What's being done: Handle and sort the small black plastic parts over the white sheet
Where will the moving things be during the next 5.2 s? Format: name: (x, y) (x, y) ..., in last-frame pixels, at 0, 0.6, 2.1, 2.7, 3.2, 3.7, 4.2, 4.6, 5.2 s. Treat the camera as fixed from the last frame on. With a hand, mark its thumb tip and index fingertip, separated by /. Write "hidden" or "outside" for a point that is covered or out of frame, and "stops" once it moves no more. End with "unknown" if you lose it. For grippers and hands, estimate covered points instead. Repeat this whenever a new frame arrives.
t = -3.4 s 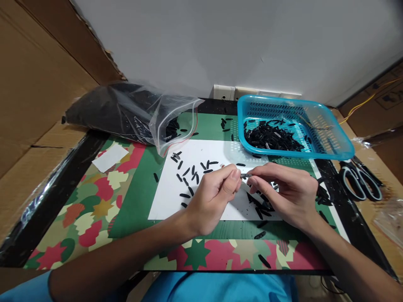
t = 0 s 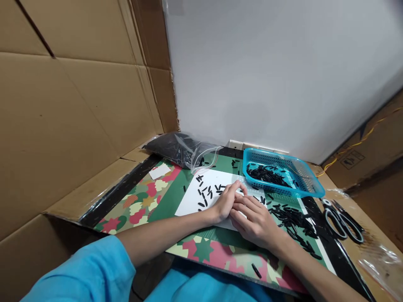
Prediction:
left hand: (241, 181)/(244, 194) (244, 182)/(242, 192) (249, 185)/(240, 195) (251, 188)/(242, 198) (249, 185)/(242, 195) (250, 185)/(241, 194) (249, 184)/(241, 194) (250, 187)/(242, 197) (251, 187)/(241, 196)
right hand: (234, 214)/(228, 216) (244, 197)/(243, 196) (249, 193)/(246, 193) (244, 201)/(246, 201) (244, 198)/(244, 198) (249, 191)/(246, 196) (250, 193)/(246, 196) (249, 195)/(245, 199) (252, 194)/(249, 199)

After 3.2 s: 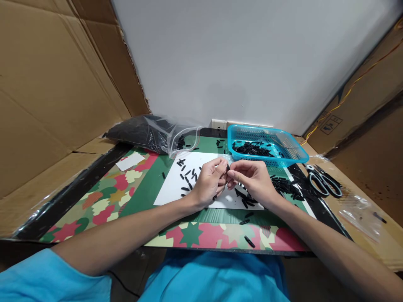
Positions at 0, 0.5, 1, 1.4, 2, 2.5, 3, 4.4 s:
right hand: (227, 173)/(227, 175) (232, 167)/(230, 173) (234, 169)/(230, 173) (233, 171)/(229, 176) (236, 170)/(234, 176) (232, 167)/(229, 172) (235, 170)/(233, 172) (231, 174)/(232, 175)

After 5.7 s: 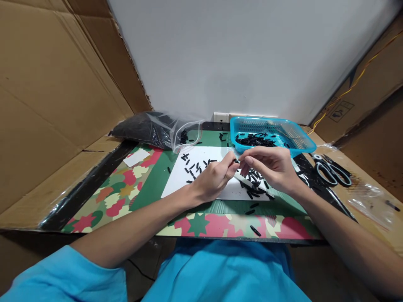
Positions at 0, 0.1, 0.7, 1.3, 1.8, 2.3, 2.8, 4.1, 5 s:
small black plastic part: (237, 161) (237, 162) (239, 168) (238, 170) (239, 169) (239, 169) (239, 167) (240, 160) (236, 161)
left hand: (239, 165)/(233, 170) (239, 166)/(234, 171) (237, 173)/(233, 170) (236, 175)/(231, 172) (238, 173)/(233, 174) (239, 173)/(234, 172) (239, 171)/(235, 173) (236, 165)/(236, 170) (239, 154)/(231, 166)
right hand: (245, 160)/(239, 164) (244, 161)/(240, 167) (240, 169)/(242, 176) (245, 171)/(248, 181) (245, 168)/(243, 174) (242, 168)/(241, 176) (243, 167)/(242, 176) (244, 165)/(243, 164) (240, 165)/(239, 166)

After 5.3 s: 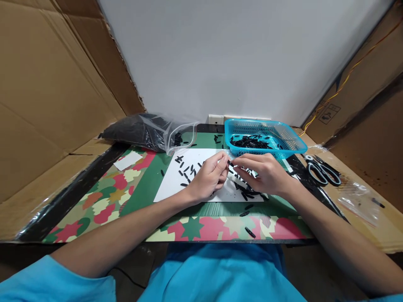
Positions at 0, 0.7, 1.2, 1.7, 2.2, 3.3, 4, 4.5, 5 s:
left hand: (233, 156)/(227, 168) (235, 160)/(227, 169) (237, 166)/(231, 173) (234, 154)/(226, 164) (231, 155)/(226, 164) (222, 150)/(230, 166) (220, 148)/(232, 164) (233, 155)/(227, 168) (232, 155)/(226, 167)
right hand: (237, 168)/(231, 167) (237, 166)/(233, 171) (238, 169)/(241, 180) (246, 160)/(245, 169) (238, 165)/(238, 168) (251, 148)/(250, 153) (216, 190)/(213, 192) (237, 159)/(235, 160) (237, 158)/(236, 161)

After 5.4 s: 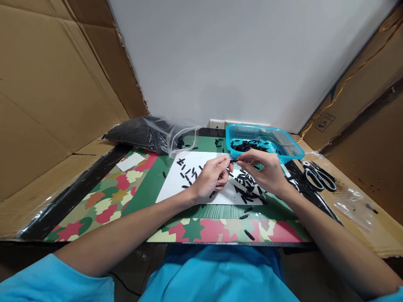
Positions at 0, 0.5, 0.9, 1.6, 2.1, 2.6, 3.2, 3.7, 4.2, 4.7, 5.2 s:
left hand: (234, 160)/(230, 171) (228, 156)/(236, 174) (226, 153)/(238, 171) (233, 159)/(229, 168) (233, 157)/(226, 172) (232, 157)/(226, 172) (230, 156)/(231, 170) (222, 160)/(223, 163) (224, 161)/(223, 165) (233, 158)/(228, 171) (233, 155)/(226, 169)
right hand: (238, 162)/(237, 165) (252, 148)/(249, 146) (223, 186)/(216, 193) (237, 164)/(235, 166) (235, 164)/(232, 165) (237, 164)/(235, 164) (247, 150)/(244, 152) (219, 189)/(211, 190) (220, 200)/(213, 202) (242, 170)/(235, 173) (238, 168)/(237, 168)

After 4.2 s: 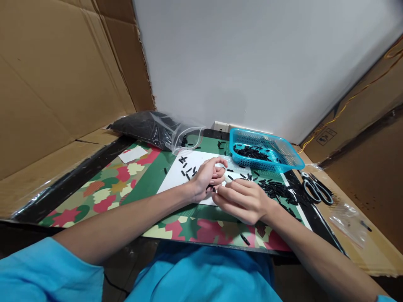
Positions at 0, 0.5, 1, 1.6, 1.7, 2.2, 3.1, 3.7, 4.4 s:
small black plastic part: hidden hidden hidden hidden hidden hidden hidden (218, 186) (234, 169)
left hand: (227, 162)/(225, 167) (237, 160)/(231, 173) (237, 158)/(228, 170) (237, 157)/(228, 171) (238, 158)/(229, 171) (237, 158)/(229, 171) (225, 162)/(220, 170) (225, 161)/(220, 168) (237, 161)/(226, 176)
right hand: (220, 200)/(213, 202) (244, 174)/(237, 175) (240, 171)/(239, 171) (241, 167)/(238, 168) (240, 167)/(239, 168) (243, 168)/(241, 169) (225, 189)/(216, 189) (230, 187)/(220, 187) (241, 173)/(237, 173)

